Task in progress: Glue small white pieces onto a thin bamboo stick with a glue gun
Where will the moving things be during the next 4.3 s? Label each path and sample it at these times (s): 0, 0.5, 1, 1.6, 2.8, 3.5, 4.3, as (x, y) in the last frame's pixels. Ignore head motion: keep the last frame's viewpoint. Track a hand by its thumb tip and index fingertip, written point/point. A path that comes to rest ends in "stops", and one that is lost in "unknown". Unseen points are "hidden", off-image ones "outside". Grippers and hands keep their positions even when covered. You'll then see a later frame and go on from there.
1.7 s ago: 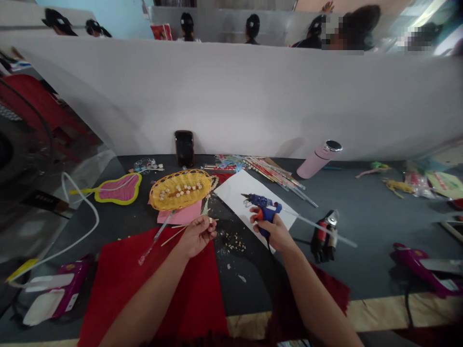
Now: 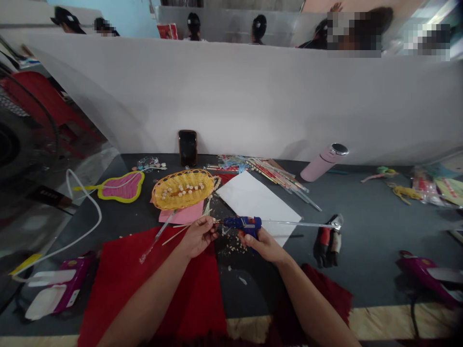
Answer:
blue hot glue gun: (247, 225) (246, 225) (267, 210) (268, 214) stops
right hand: (246, 236)/(243, 240) (247, 236)/(243, 242) (271, 210)/(264, 221) (273, 214)/(276, 228) (227, 227)/(224, 227) (224, 230)/(223, 230) (225, 232)/(222, 232)

